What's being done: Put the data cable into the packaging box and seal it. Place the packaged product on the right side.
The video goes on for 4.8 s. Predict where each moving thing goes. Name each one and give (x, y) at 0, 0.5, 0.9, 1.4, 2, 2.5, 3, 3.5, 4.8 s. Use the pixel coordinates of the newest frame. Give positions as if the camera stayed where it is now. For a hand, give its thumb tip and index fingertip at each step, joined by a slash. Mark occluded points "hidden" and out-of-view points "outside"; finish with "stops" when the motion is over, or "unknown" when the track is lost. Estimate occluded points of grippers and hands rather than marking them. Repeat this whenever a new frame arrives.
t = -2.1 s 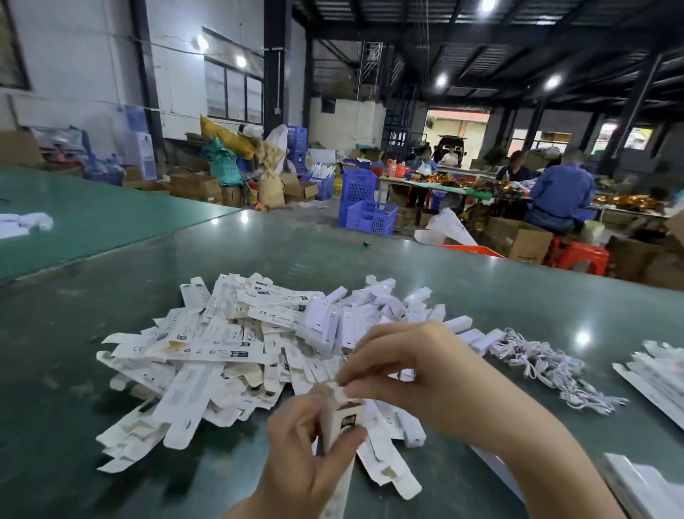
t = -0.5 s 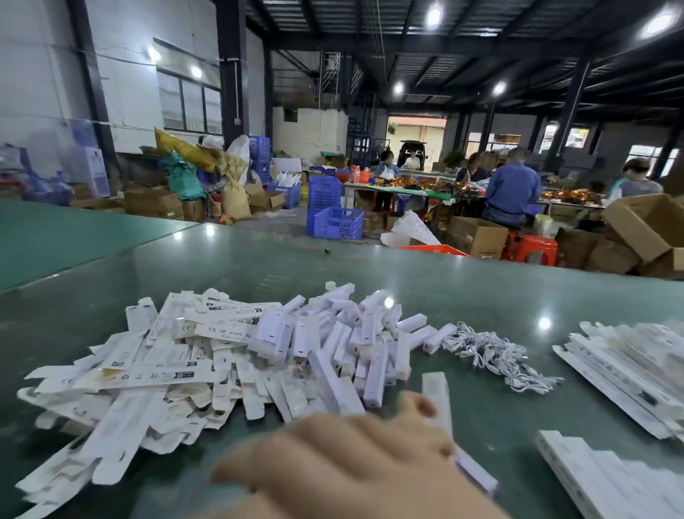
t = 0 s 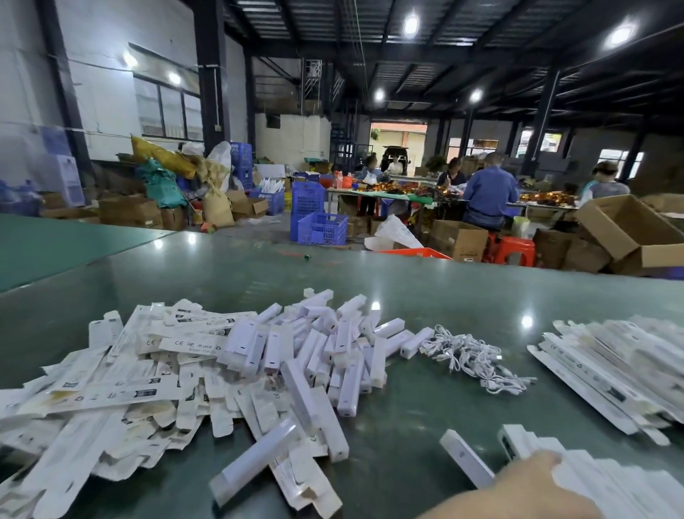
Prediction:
white packaging box: (112, 396) (112, 396) (159, 391) (244, 355) (270, 374) (280, 371) (261, 372) (251, 420) (241, 455)

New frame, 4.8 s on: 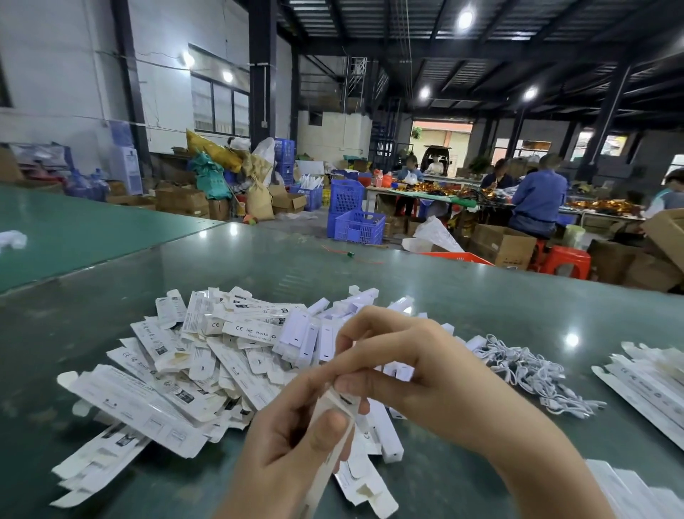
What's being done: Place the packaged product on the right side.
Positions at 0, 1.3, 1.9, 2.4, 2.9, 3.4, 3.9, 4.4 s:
white packaging box: (327, 444) (360, 477) (335, 444) (330, 389) (323, 417) (355, 453) (343, 446) (349, 449)
white plastic light bar: (506, 456) (506, 456) (506, 456) (506, 456) (506, 456) (506, 456) (432, 328) (386, 351)
left hand: (355, 437)/(368, 363) (386, 450)/(384, 459) (380, 448)/(393, 401) (421, 515)/(415, 471) (371, 414)/(340, 368) (405, 481)/(365, 480) (397, 509)/(370, 460) outside/(376, 468)
right hand: (331, 382)/(314, 381) (340, 434)/(332, 434) (330, 425)/(300, 363) (316, 376)/(313, 336) (372, 374)/(355, 355) (442, 409)/(452, 398) (448, 288)/(435, 243) (385, 307)/(380, 251)

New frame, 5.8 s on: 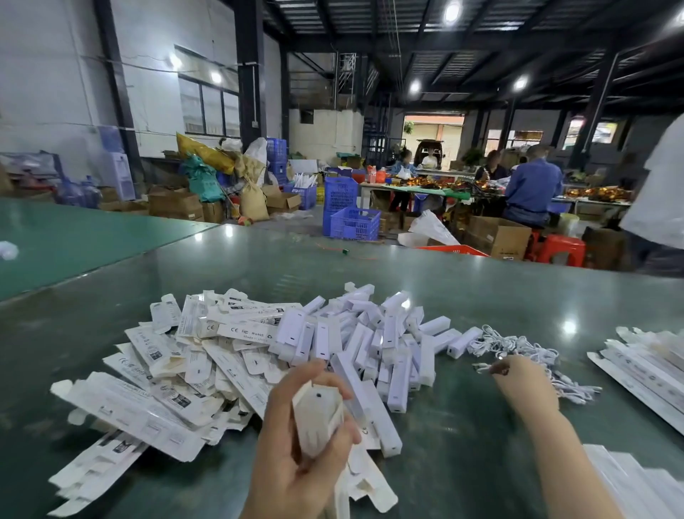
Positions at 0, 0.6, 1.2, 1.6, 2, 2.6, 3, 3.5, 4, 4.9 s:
white packaging box: (323, 439) (318, 460) (319, 460) (317, 463) (320, 449) (336, 448) (330, 443) (336, 443) (333, 450) (305, 438)
coiled white data cable: (494, 367) (443, 370) (332, 377) (333, 379) (339, 383) (347, 394) (349, 387) (359, 381) (353, 431) (337, 380)
left hand: (355, 427)/(328, 367) (321, 400)/(312, 411) (316, 394)/(310, 411) (324, 434)/(304, 405) (329, 430)/(308, 387) (354, 445)/(323, 409) (346, 432)/(321, 402) (359, 434)/(334, 393) (358, 449)/(331, 404) (343, 409)/(277, 363)
right hand: (499, 375)/(489, 370) (409, 307)/(380, 311) (309, 392)/(329, 390) (314, 401)/(311, 394) (334, 405)/(297, 391) (325, 416)/(301, 385) (333, 404)/(309, 382) (338, 402)/(314, 376) (357, 428)/(332, 441) (338, 400)/(284, 344)

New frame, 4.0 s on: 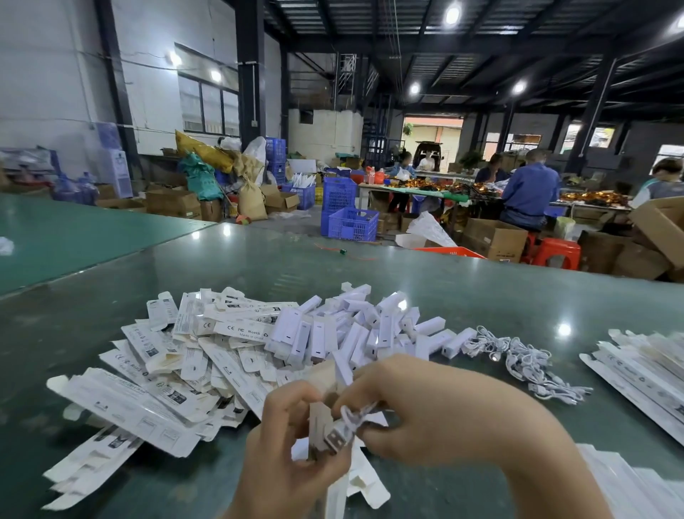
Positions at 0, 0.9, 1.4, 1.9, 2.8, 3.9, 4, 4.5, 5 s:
white packaging box: (326, 444) (299, 432) (306, 420) (308, 432) (309, 435) (324, 431) (318, 431) (317, 434) (310, 434)
coiled white data cable: (346, 426) (330, 375) (324, 372) (310, 410) hidden hidden hidden hidden hidden
left hand: (351, 444)/(324, 399) (337, 405)/(273, 359) (342, 395)/(273, 355) (341, 420)/(295, 356) (341, 428)/(309, 406) (349, 432)/(310, 410) (344, 428)/(313, 402) (339, 423)/(333, 415) (343, 416)/(305, 412)
right hand: (349, 423)/(325, 435) (332, 395)/(279, 340) (326, 370)/(293, 340) (313, 392)/(289, 398) (353, 395)/(307, 407) (326, 365)/(306, 356) (317, 384)/(300, 373) (325, 391)/(294, 380) (318, 395)/(303, 391)

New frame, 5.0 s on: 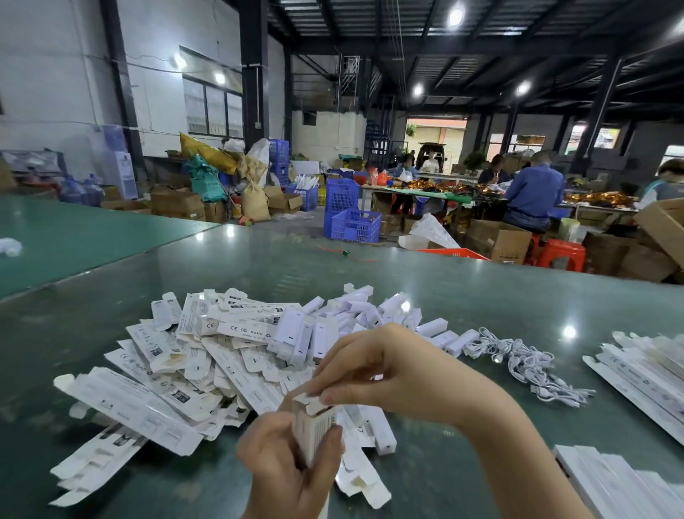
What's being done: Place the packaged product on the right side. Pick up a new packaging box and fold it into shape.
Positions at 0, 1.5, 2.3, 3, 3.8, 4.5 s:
white packaging box: (312, 433) (492, 446) (570, 481) stops
white packaging box: (240, 376) (240, 376) (240, 376) (240, 376) (226, 365) (301, 315)
white plastic light bar: hidden hidden hidden (388, 353) (411, 392) hidden
left hand: (344, 416)/(306, 412) (465, 345)/(451, 338) (463, 417)/(480, 383) (339, 490)/(351, 446) (295, 391)/(295, 377) (270, 385)/(284, 385)
right hand: (319, 395)/(305, 392) (357, 358)/(349, 376) (373, 366)/(355, 365) (385, 392)/(388, 372) (411, 362)/(412, 349) (305, 340)/(308, 324)

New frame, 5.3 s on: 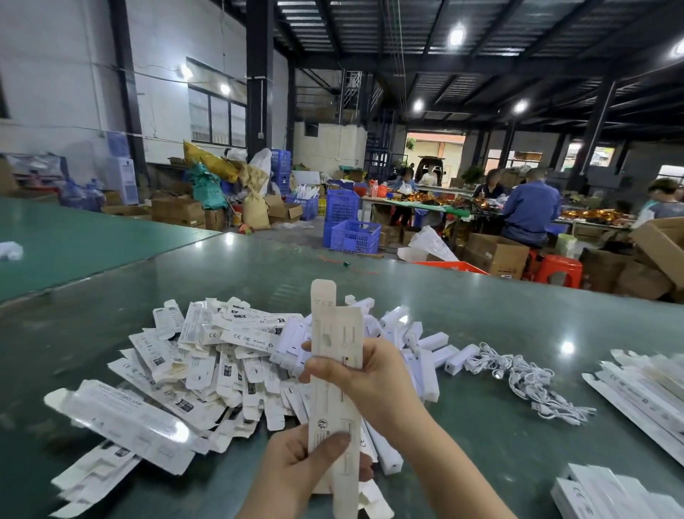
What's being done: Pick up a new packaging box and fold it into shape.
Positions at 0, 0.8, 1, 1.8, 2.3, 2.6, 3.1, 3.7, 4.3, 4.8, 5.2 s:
white packaging box: (336, 391) (338, 402) (320, 393) (276, 406) (282, 418) (282, 420) (275, 426) (279, 421) (282, 428) (292, 448) (309, 408)
left hand: (357, 432)/(363, 438) (352, 473)/(378, 462) (335, 460)/(344, 433) (278, 411)/(242, 367) (288, 423)/(261, 359) unknown
right hand: (304, 360)/(302, 366) (329, 333)/(312, 315) (305, 347)/(300, 304) (297, 363)/(287, 366) (287, 377)/(291, 376) (289, 387)/(284, 378) (278, 395)/(279, 389) (288, 379)/(275, 374) (303, 383)/(278, 388) (325, 420)/(257, 364) (291, 450)/(287, 411)

